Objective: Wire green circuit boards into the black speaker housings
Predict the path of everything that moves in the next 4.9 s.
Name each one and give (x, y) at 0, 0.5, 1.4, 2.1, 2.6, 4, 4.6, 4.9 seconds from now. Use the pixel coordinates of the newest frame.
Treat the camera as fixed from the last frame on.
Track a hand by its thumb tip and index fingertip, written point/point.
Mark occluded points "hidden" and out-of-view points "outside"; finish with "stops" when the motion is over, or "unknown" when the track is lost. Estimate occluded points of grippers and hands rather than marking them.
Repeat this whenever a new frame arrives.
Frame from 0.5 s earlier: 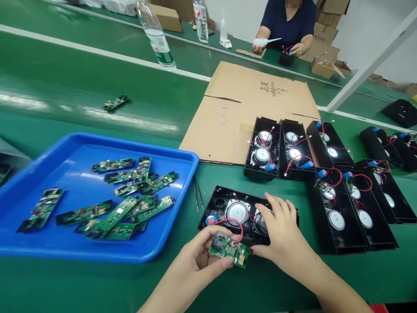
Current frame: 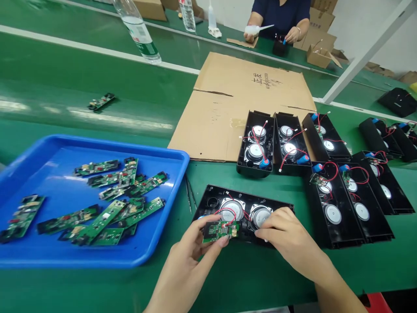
green circuit board: (221, 230) (224, 224) (227, 229) (211, 234) (204, 235) (206, 234) (219, 221) (225, 220)
left hand: (224, 237)/(219, 220) (224, 232)/(228, 216) (225, 234)/(238, 220) (215, 239)/(221, 222) (206, 243)/(211, 223) (210, 238)/(211, 223) (219, 227)/(220, 205) (224, 225)/(225, 200)
right hand: (266, 230)/(254, 238) (247, 221)/(242, 229) (241, 225)/(238, 232) (237, 216)/(232, 213) (240, 210)/(226, 205) (253, 214)/(243, 210) (249, 224)/(241, 230) (246, 226)/(236, 226)

